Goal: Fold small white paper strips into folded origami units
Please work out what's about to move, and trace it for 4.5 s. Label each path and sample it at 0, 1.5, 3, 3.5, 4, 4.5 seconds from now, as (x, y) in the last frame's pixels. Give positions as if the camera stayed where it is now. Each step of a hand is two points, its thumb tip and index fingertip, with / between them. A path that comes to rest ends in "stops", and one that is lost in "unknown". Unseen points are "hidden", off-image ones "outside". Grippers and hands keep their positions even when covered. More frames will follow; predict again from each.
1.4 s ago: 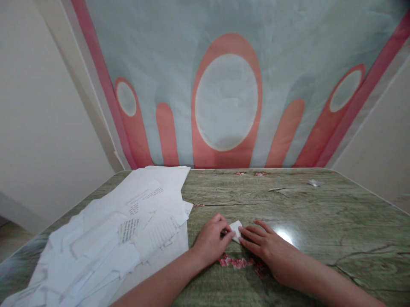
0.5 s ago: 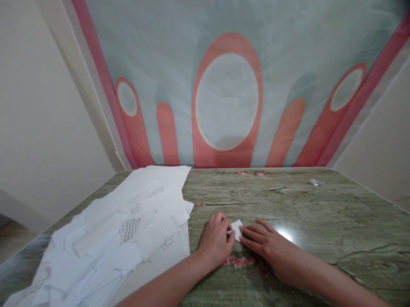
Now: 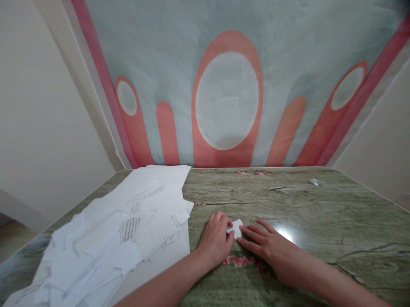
left hand: (231, 232)/(232, 230) (231, 237)/(238, 230) (228, 237)/(228, 232) (227, 236)/(222, 227) (228, 237)/(224, 227) (230, 237)/(232, 230)
right hand: (271, 262)/(237, 242) (257, 258)/(236, 242) (246, 246)/(233, 235) (243, 243)/(232, 236) (240, 239)/(234, 238) (242, 239)/(236, 229)

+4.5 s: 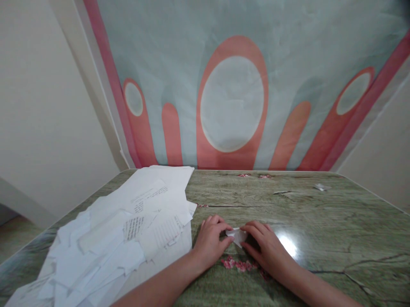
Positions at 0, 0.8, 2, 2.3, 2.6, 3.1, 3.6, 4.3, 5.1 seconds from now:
small white folded paper: (236, 235) (237, 236) (238, 236) (238, 235) (238, 235) (238, 239) (240, 245) (240, 239) (239, 237)
left hand: (233, 240)/(235, 232) (234, 240)/(239, 235) (241, 255)/(237, 236) (238, 253)/(230, 237) (235, 249)/(231, 238) (232, 240)/(231, 230) (236, 249)/(231, 237) (232, 245)/(236, 244) (234, 239)/(232, 240)
right hand: (246, 242)/(240, 233) (244, 242)/(239, 237) (248, 242)/(243, 237) (248, 241)/(247, 239) (248, 234)/(247, 239) (245, 240)/(245, 234) (246, 245)/(247, 242) (248, 242)/(249, 248) (247, 238)/(251, 244)

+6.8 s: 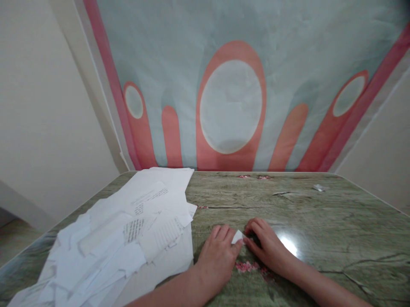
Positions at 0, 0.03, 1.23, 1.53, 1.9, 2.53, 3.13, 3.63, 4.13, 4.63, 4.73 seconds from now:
small white folded paper: (238, 237) (238, 237) (240, 239) (239, 237) (236, 236) (239, 236) (245, 239) (242, 237) (242, 235) (242, 243) (243, 245)
left hand: (238, 253)/(244, 243) (238, 254)/(244, 243) (230, 251)/(230, 247) (230, 252)/(232, 248) (230, 251)/(232, 244) (234, 240)/(233, 234) (239, 242)/(240, 244) (238, 242)/(240, 242) (240, 239)/(236, 237) (242, 245)/(238, 248) (242, 248)/(237, 250)
right hand: (248, 238)/(247, 237) (248, 238)/(247, 235) (253, 239)/(249, 222) (251, 236)/(249, 231) (247, 240)/(246, 236) (247, 240)/(249, 244) (250, 243)/(250, 242) (248, 243)/(244, 244) (250, 240)/(245, 241) (256, 244)/(245, 245) (255, 244)/(245, 247)

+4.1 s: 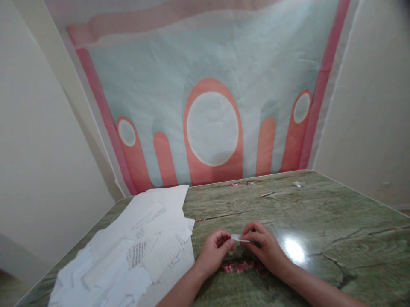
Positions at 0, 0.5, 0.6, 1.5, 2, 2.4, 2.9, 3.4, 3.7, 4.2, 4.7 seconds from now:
small white folded paper: (237, 238) (237, 245) (238, 246) (237, 240) (237, 238) (236, 236) (235, 236) (236, 236) (235, 230) stops
left hand: (235, 241)/(232, 242) (237, 247)/(235, 251) (237, 249)/(234, 253) (234, 248)/(230, 249) (233, 238)/(227, 234) (232, 242)/(234, 238) (230, 240)/(228, 232) (230, 240)/(231, 242) stops
right hand: (244, 241)/(239, 243) (249, 243)/(240, 246) (248, 244)/(240, 248) (250, 236)/(244, 233) (251, 236)/(244, 236) (248, 239)/(242, 238) (245, 238)/(243, 241) (244, 238)/(244, 240) (248, 232)/(248, 229) (249, 233)/(242, 229) (247, 234)/(244, 232)

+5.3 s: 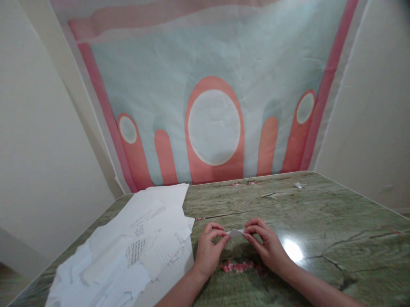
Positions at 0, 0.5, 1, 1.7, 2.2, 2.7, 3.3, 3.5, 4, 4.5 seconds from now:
small white folded paper: (235, 234) (235, 233) (235, 233) (235, 235) (234, 241) stops
left hand: (228, 237)/(229, 239) (227, 236)/(229, 238) (231, 238)/(230, 240) (231, 240)/(229, 238) (237, 246)/(235, 239) (234, 246)/(235, 242) (236, 246)/(236, 249) stops
right hand: (247, 235)/(246, 238) (246, 234)/(244, 237) (246, 234)/(245, 236) (247, 234)/(246, 237) (246, 241)/(244, 235) (241, 244)/(242, 245) (242, 246)/(243, 249) (243, 244)/(244, 248) (245, 231)/(243, 244) (242, 240)/(243, 258)

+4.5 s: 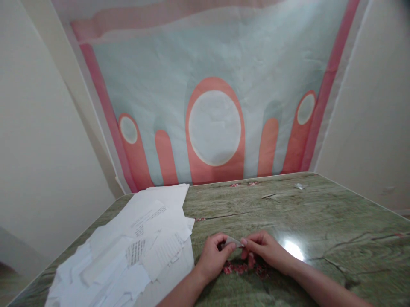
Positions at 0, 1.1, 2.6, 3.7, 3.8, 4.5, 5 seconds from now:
small white folded paper: (234, 243) (231, 245) (236, 232) stops
left hand: (236, 245)/(234, 250) (237, 249)/(234, 254) (229, 233)/(230, 235) (230, 236)/(229, 239) (230, 237)/(230, 239) (231, 239)/(228, 238) (232, 240)/(234, 240)
right hand: (242, 241)/(243, 259) (242, 249)/(245, 259) (245, 237)/(248, 246) (245, 238)/(240, 240) (245, 238)/(240, 241) (244, 238)/(243, 246) (244, 235)/(246, 246)

